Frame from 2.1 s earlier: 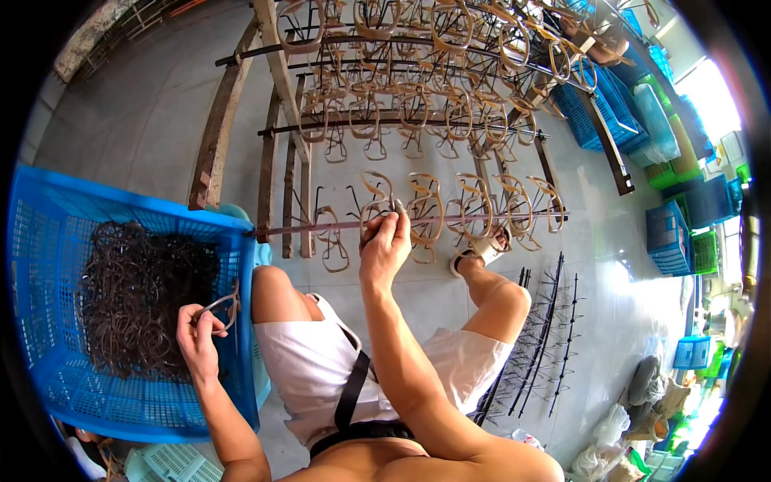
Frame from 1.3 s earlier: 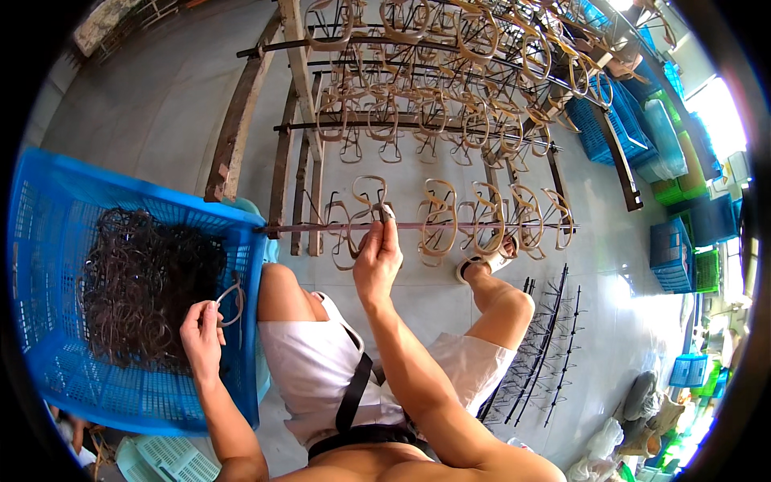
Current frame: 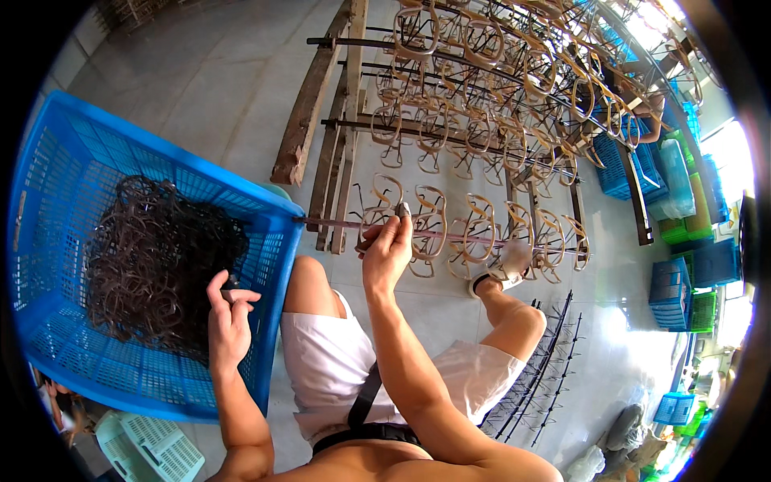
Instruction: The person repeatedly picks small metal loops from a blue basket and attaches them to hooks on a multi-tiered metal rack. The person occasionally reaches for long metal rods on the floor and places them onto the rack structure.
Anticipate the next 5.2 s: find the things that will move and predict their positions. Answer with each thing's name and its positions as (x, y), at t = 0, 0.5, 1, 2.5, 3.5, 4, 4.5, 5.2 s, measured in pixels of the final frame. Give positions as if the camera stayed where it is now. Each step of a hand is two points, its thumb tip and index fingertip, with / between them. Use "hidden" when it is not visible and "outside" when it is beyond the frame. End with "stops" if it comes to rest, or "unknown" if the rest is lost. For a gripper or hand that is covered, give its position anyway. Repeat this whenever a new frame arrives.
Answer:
purple hooked rod: (448, 236) (448, 236) (448, 236) (448, 236) (489, 264) (433, 248) (426, 216) (432, 195)
brown eyeglass frame: (385, 211) (383, 211) (376, 209) (370, 216) hidden hidden hidden hidden
brown eyeglass frame: (229, 289) (227, 284) (225, 287) (240, 302) hidden hidden hidden hidden
left hand: (237, 297)/(229, 274) (234, 306)/(225, 289) (225, 304)/(226, 294) (217, 309)/(223, 291) (349, 243)/(348, 233) (343, 192)/(340, 182) (321, 173)/(320, 170) (319, 189)/(305, 175)
right hand: (393, 217)/(383, 220) (396, 214)/(385, 214) (396, 212)/(379, 221) (404, 319)/(401, 301) (610, 298)/(613, 295) (531, 294)/(531, 291) (526, 244)/(524, 241) (528, 214)/(537, 205)

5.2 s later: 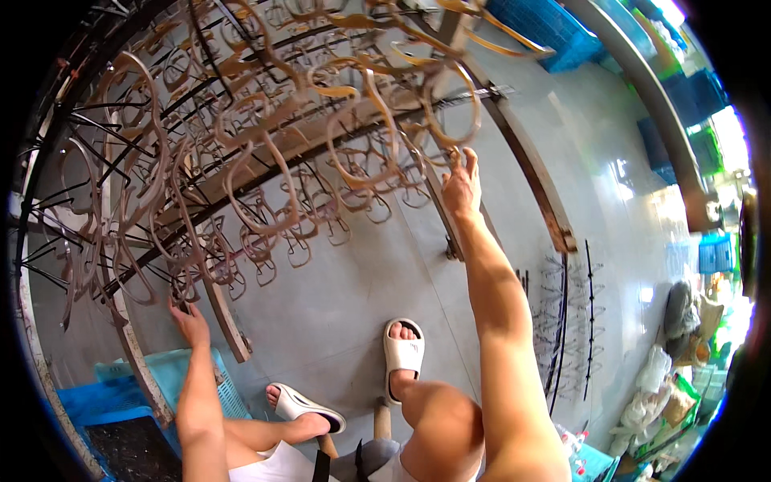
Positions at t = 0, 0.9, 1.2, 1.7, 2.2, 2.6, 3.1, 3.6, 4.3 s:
black hooked rod: hidden (486, 349) (486, 352) (493, 360) (518, 356) (532, 350) (586, 327) (480, 327) (356, 237)
left hand: (189, 303)/(170, 299) (271, 371)/(268, 364) (260, 379)/(255, 377) (242, 386)/(241, 386) (263, 388)/(262, 388) (270, 393)/(268, 393) (347, 410)/(357, 400) (157, 422)/(181, 421) (174, 414)/(178, 409)
right hand: (446, 172)/(453, 153) (496, 429)/(499, 432) (494, 437)/(491, 441) (495, 440)/(499, 443) (529, 439)/(530, 440) (527, 449)/(523, 451) (572, 479)/(575, 479) (657, 418)/(666, 418) (538, 221)/(539, 203)

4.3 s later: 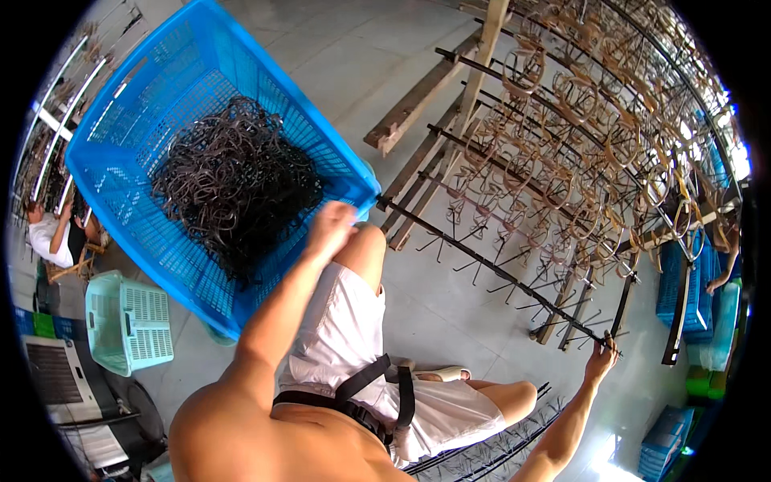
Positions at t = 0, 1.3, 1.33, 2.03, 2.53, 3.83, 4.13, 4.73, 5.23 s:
brown eyeglass frame: hidden (364, 264) (388, 278) (407, 297) (631, 361) (611, 325) stops
left hand: (350, 211)/(351, 212) (348, 266)/(350, 268) (361, 283)/(361, 280) (394, 287)/(390, 295) (232, 260)/(232, 257) (267, 220)/(264, 197) (269, 224)/(266, 206) (283, 224)/(275, 216) (288, 200)/(284, 221)
right hand: (600, 343)/(607, 335) (394, 307)/(422, 279) (409, 313)/(441, 286) (412, 325)/(419, 311) (624, 380)/(624, 374) (615, 340)/(612, 335) stops

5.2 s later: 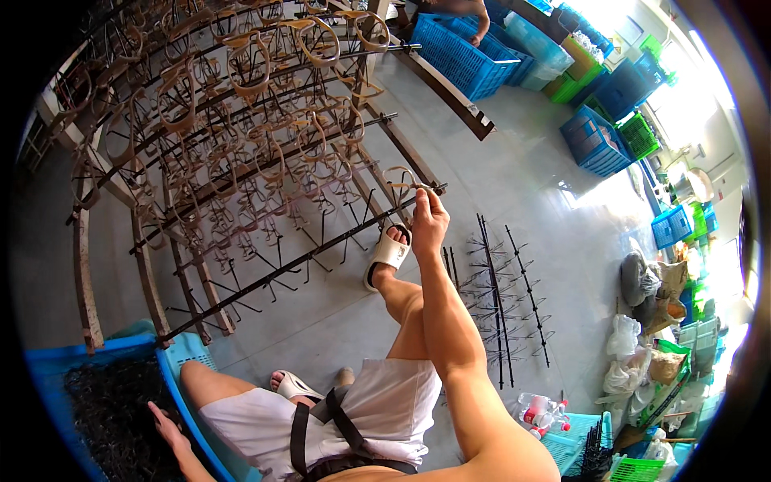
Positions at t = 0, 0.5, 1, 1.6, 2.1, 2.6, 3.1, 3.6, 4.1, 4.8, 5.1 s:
brown eyeglass frame: hidden hidden hidden hidden (225, 435) (409, 245) (364, 197) (355, 193) (374, 203) (357, 217) (362, 213)
brown eyeglass frame: hidden hidden hidden hidden (206, 425) (279, 415) (308, 431) (300, 427) (293, 388) (304, 404) (298, 387)
left hand: (147, 402)/(164, 415) (151, 406)/(146, 405) (171, 413)/(167, 410) (160, 436)/(166, 434) (174, 407)/(188, 414) (238, 383)/(262, 392) (313, 434)/(323, 430) (283, 405)/(298, 415) (277, 409)/(280, 402) (294, 410)/(292, 400) (288, 402)/(289, 397)
right hand: (421, 191)/(414, 190) (421, 186)/(415, 185) (419, 184)/(414, 187) (424, 186)/(424, 187) (232, 413)/(217, 398) (403, 235)/(396, 231) (379, 189)/(372, 195) (378, 185)/(373, 192) (390, 203)/(383, 203) (371, 214)/(364, 211) (376, 210)/(369, 206)

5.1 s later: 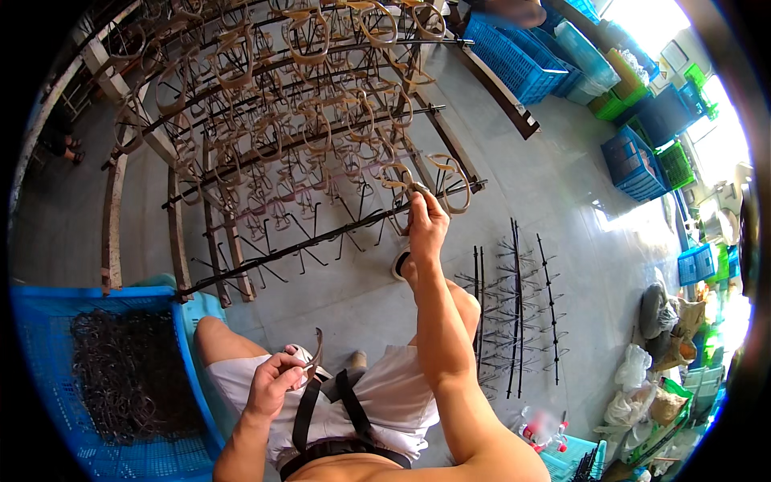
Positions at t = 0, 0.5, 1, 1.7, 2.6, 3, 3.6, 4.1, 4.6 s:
brown eyeglass frame: (312, 358) (328, 350) (339, 270) (365, 200) (354, 202) stops
left hand: (299, 371)/(301, 367) (304, 357)/(307, 352) (230, 311)/(236, 298) (182, 350)/(175, 352) (183, 401)/(169, 405) (180, 392)/(178, 396) (184, 390)/(169, 386) (179, 382)/(175, 381) (176, 377)/(182, 378)
right hand: (417, 195)/(410, 190) (424, 193)/(423, 189) (358, 264)/(354, 263) (388, 198)/(377, 199) (372, 210)/(363, 208) (367, 210)/(358, 218) (373, 207)/(365, 216) (376, 198)/(366, 204) (378, 195)/(368, 203)

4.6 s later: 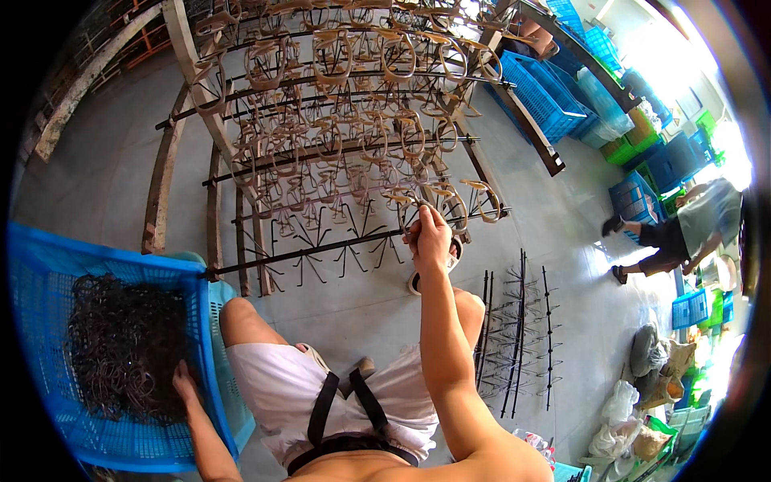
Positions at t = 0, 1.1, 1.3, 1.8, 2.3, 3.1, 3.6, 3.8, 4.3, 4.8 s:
brown eyeglass frame: hidden (292, 277) (270, 341) (409, 222) (383, 225) (376, 222) (367, 222) (357, 227) stops
left hand: (179, 359)/(184, 361) (242, 340)/(246, 324) (266, 347)/(268, 335) (169, 325)/(154, 324) (173, 331)/(167, 331) (187, 340)/(185, 335) (180, 335)/(183, 335) (167, 346)/(164, 345) (185, 344)/(181, 334) (175, 339)/(178, 343)
right hand: (425, 208)/(414, 214) (317, 290)/(308, 281) (291, 325)/(298, 297) (425, 240)/(421, 239) (392, 224)/(386, 229) (397, 222)/(387, 233) (385, 219)/(373, 228) (373, 225)/(363, 234) (379, 223)/(371, 228) (373, 222)/(364, 230)

